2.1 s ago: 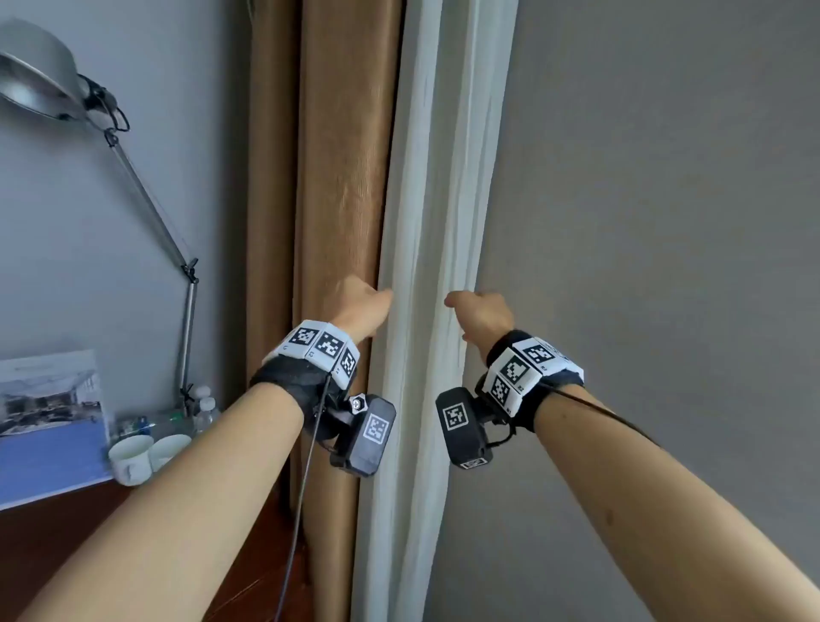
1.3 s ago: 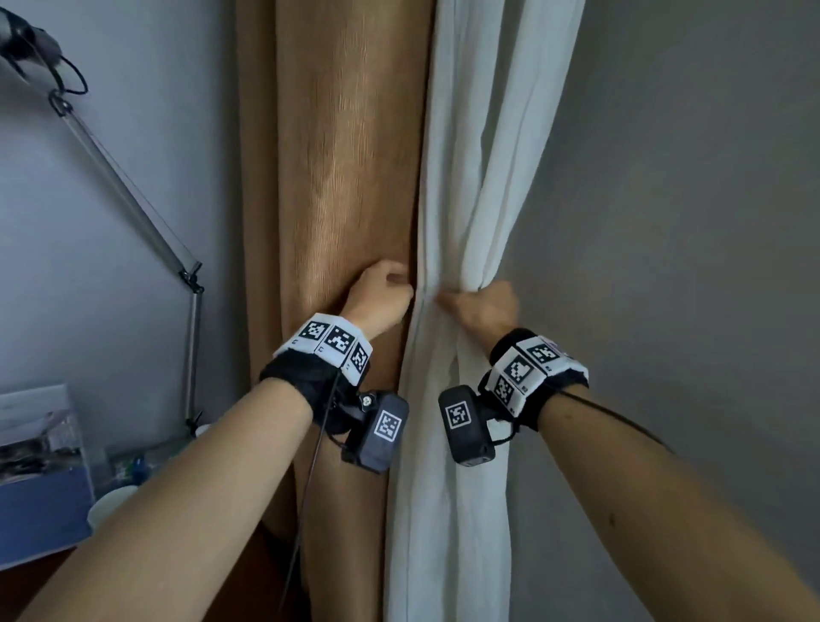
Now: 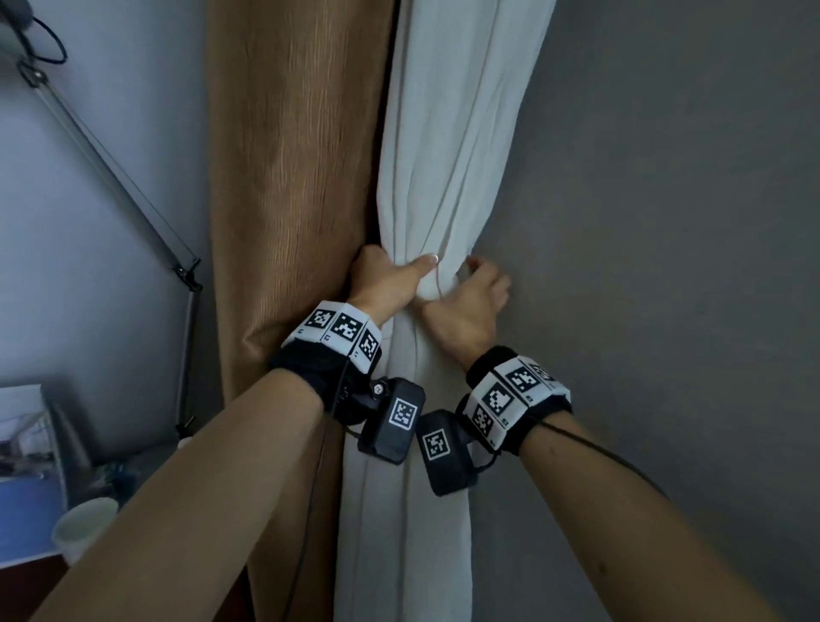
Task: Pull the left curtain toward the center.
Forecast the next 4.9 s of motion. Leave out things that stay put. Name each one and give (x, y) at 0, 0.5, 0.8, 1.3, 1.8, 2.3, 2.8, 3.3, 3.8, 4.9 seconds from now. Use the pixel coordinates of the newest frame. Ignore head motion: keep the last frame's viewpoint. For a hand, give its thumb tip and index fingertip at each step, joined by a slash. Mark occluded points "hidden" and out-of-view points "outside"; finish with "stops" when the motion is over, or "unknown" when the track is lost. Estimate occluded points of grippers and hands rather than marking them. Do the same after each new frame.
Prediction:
brown curtain: (297, 257) (297, 257) (297, 257) (297, 257) (280, 315) (282, 324) (282, 311) (283, 291) (277, 296) (250, 280)
white sheer curtain: (427, 263) (400, 263) (388, 269) (394, 284) (393, 335) (415, 331) (432, 326) (408, 319) (389, 325) (427, 315)
left hand: (436, 254)/(414, 250) (416, 265)/(402, 253) (401, 264)/(372, 243) (296, 217)/(212, 167) (364, 344)/(307, 322) (271, 333)/(281, 323) (287, 325)/(218, 283) (360, 322)/(343, 327) (363, 327)/(355, 327) (281, 305)/(327, 242)
right hand: (405, 289)/(471, 256) (369, 303)/(377, 279) (373, 280)/(396, 263) (360, 295)/(413, 282) (362, 364)/(376, 349) (398, 351)/(412, 352) (429, 356)/(437, 347) (393, 362)/(375, 340) (352, 347)/(379, 327) (402, 326)/(426, 334)

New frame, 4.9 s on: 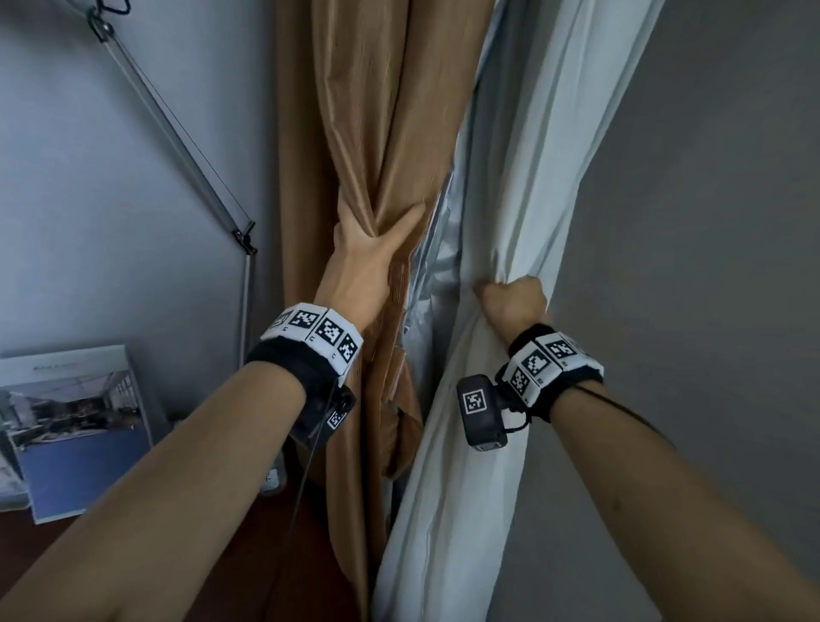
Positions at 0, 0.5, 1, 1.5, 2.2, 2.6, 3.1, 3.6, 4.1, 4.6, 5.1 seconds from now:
brown curtain: (359, 231) (361, 216) (360, 228) (372, 246) (323, 212) (325, 231) (336, 228) (340, 227) (331, 232) (333, 240) (328, 261)
white sheer curtain: (510, 269) (505, 262) (516, 266) (491, 272) (470, 250) (441, 252) (445, 253) (455, 251) (428, 249) (446, 246) (414, 257)
left hand: (368, 260)/(419, 193) (417, 270)/(381, 226) (407, 264)/(374, 202) (482, 277)/(372, 188) (360, 239)/(291, 179) (378, 266)/(354, 230) (392, 281)/(393, 243) (395, 274)/(391, 243) (372, 284)/(390, 261) (376, 281)/(351, 265) (379, 301)/(372, 285)
right hand: (480, 282)/(500, 290) (486, 284)/(509, 269) (487, 281)/(506, 287) (453, 294)/(456, 275) (435, 266)/(477, 261) (404, 265)/(426, 257) (419, 283)/(417, 273) (421, 271)/(428, 262) (380, 264)/(394, 249) (414, 247)/(429, 248) (357, 269)/(397, 248)

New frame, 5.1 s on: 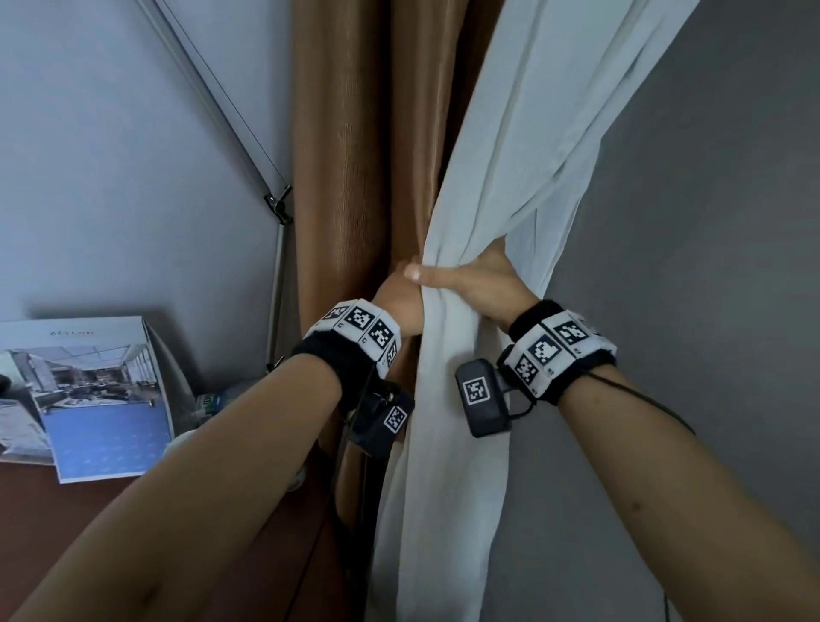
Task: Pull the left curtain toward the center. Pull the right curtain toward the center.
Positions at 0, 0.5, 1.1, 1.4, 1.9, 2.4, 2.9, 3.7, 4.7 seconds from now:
brown curtain: (365, 244) (376, 260) (392, 275) (395, 273) (395, 270) (386, 260) stops
white sheer curtain: (477, 250) (482, 273) (507, 273) (509, 270) (511, 267) (502, 265) (503, 270) (518, 276) (517, 272)
left hand: (424, 300)/(417, 278) (408, 355)/(432, 300) (396, 328)/(397, 344) (424, 387)/(404, 376) (398, 317)/(412, 329) (454, 294)/(447, 307) (442, 285)/(446, 288) (441, 281)/(454, 293) (453, 292)/(446, 290)
right hand: (398, 263)/(454, 234) (410, 288)/(479, 253) (472, 279)/(506, 250) (474, 278)/(508, 250) (480, 276)/(513, 247) (443, 259)/(486, 242) (459, 308)/(490, 261) (476, 315)/(479, 277) (454, 303)/(486, 263)

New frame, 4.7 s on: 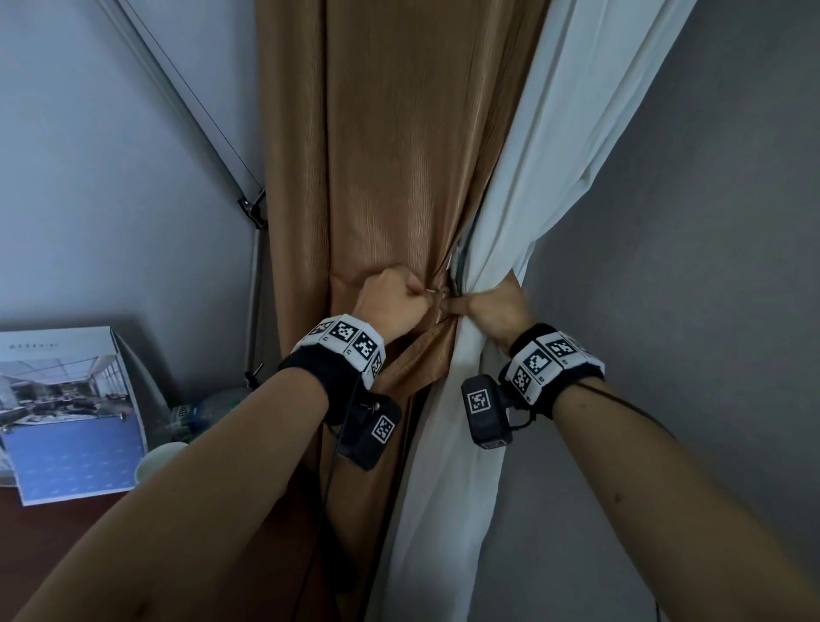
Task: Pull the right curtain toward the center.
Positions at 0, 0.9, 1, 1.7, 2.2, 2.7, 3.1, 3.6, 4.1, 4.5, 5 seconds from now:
brown curtain: (365, 257) (365, 256) (364, 256) (363, 260) (377, 258) (366, 264) (369, 261) (369, 260) (388, 281) (380, 265) (388, 274)
white sheer curtain: (493, 272) (497, 272) (498, 272) (492, 275) (510, 266) (499, 280) (493, 276) (501, 269) (521, 267) (514, 275) (529, 292)
left hand: (432, 293)/(425, 292) (431, 308)/(421, 321) (431, 309)/(422, 322) (441, 294)/(418, 313) (425, 299)/(411, 320) (425, 292)/(416, 312) (432, 297)/(427, 320) (442, 297)/(433, 317) (418, 254)/(393, 268) (452, 287)/(416, 320) (483, 296)/(373, 196)
right hand: (432, 305)/(464, 264) (456, 302)/(465, 277) (462, 301)/(467, 278) (444, 307)/(463, 275) (479, 285)/(501, 275) (465, 295)/(536, 260) (444, 292)/(537, 240) (457, 294)/(491, 255) (481, 280)/(525, 257) (470, 297)/(520, 265) (469, 302)/(524, 270)

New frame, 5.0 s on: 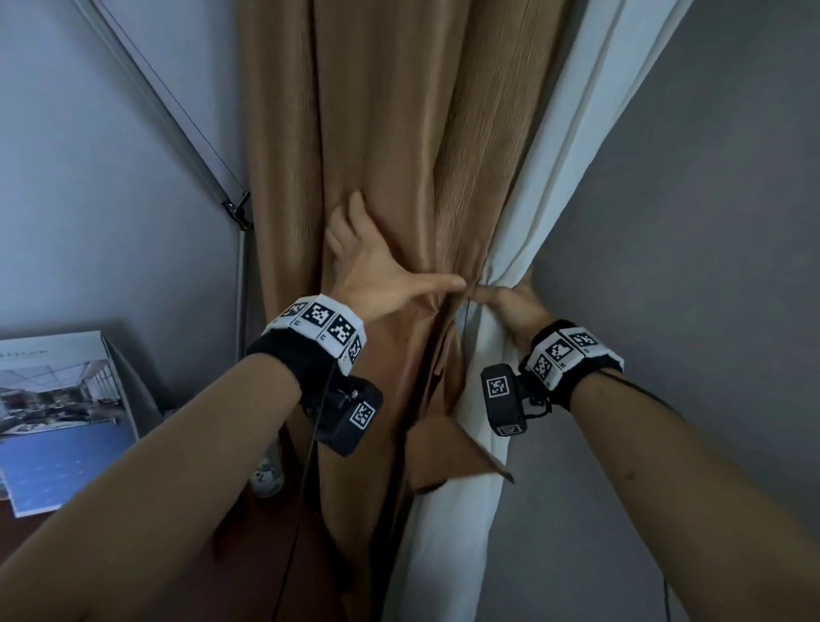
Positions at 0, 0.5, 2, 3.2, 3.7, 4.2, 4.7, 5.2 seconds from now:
brown curtain: (374, 263) (370, 249) (373, 249) (387, 218) (403, 215) (399, 221) (408, 212) (415, 212)
white sheer curtain: (505, 276) (472, 255) (451, 257) (469, 236) (472, 228) (463, 233) (469, 223) (469, 222)
left hand: (463, 278)/(356, 191) (469, 259)/(434, 238) (411, 288)/(337, 228) (430, 268)/(386, 245) (418, 253)/(363, 222) (428, 273)/(419, 245) (419, 253)/(351, 212) (420, 254)/(393, 226)
right hand: (451, 287)/(500, 257) (434, 304)/(417, 303) (400, 289)/(396, 263) (413, 275)/(410, 258) (418, 260)/(417, 240) (416, 270)/(407, 259) (409, 257)/(413, 245) (412, 254)/(407, 244)

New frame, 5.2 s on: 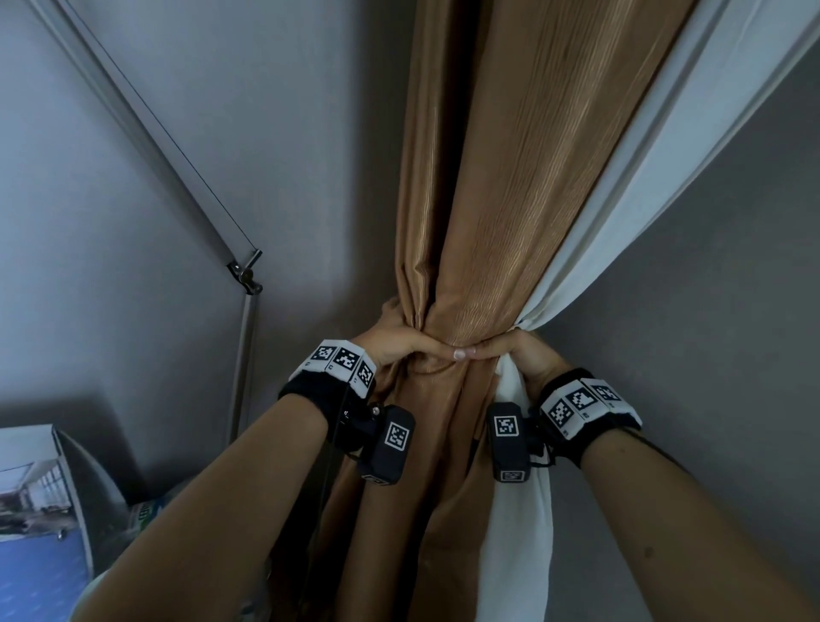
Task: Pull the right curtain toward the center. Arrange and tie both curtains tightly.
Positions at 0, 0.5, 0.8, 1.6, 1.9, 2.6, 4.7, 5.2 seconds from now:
brown curtain: (464, 295) (448, 308) (439, 323) (447, 343) (448, 356) (459, 342) (443, 360) (443, 365)
white sheer curtain: (536, 315) (518, 324) (515, 338) (528, 363) (531, 367) (534, 365) (526, 373) hidden
left hand: (472, 357)/(430, 302) (456, 366)/(449, 329) (452, 381)/(424, 321) (450, 408)/(445, 374) (457, 455)/(448, 388) (481, 419)/(459, 379) (470, 425)/(442, 368) (451, 441)/(451, 414)
right hand: (459, 352)/(451, 334) (442, 354)/(451, 333) (443, 373)/(440, 344) (452, 396)/(451, 360) (457, 399)/(455, 366) (461, 372)/(463, 356) (513, 385)/(522, 387) unknown

